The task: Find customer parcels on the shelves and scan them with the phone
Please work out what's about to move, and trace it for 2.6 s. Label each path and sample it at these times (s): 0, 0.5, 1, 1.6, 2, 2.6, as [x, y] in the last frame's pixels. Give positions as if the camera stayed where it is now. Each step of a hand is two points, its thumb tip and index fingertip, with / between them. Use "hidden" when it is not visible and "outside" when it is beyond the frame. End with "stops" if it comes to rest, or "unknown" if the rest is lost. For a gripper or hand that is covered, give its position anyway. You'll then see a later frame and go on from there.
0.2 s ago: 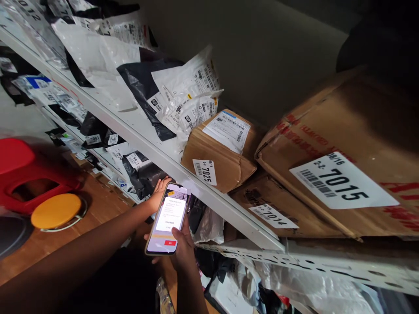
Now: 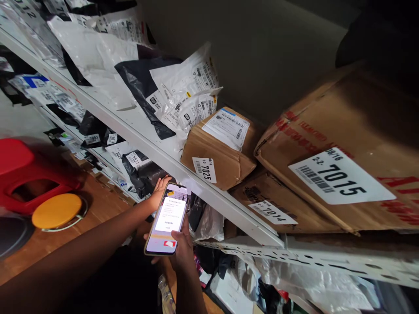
smartphone with lit screen: [168, 220] [170, 223] [169, 225] [165, 233] [166, 235] [183, 247]
right hand: [171, 231]/[181, 210] [168, 231]/[184, 210] [172, 245]/[182, 210] [175, 247]/[177, 212] [162, 263]/[176, 221] [177, 261]/[193, 231]

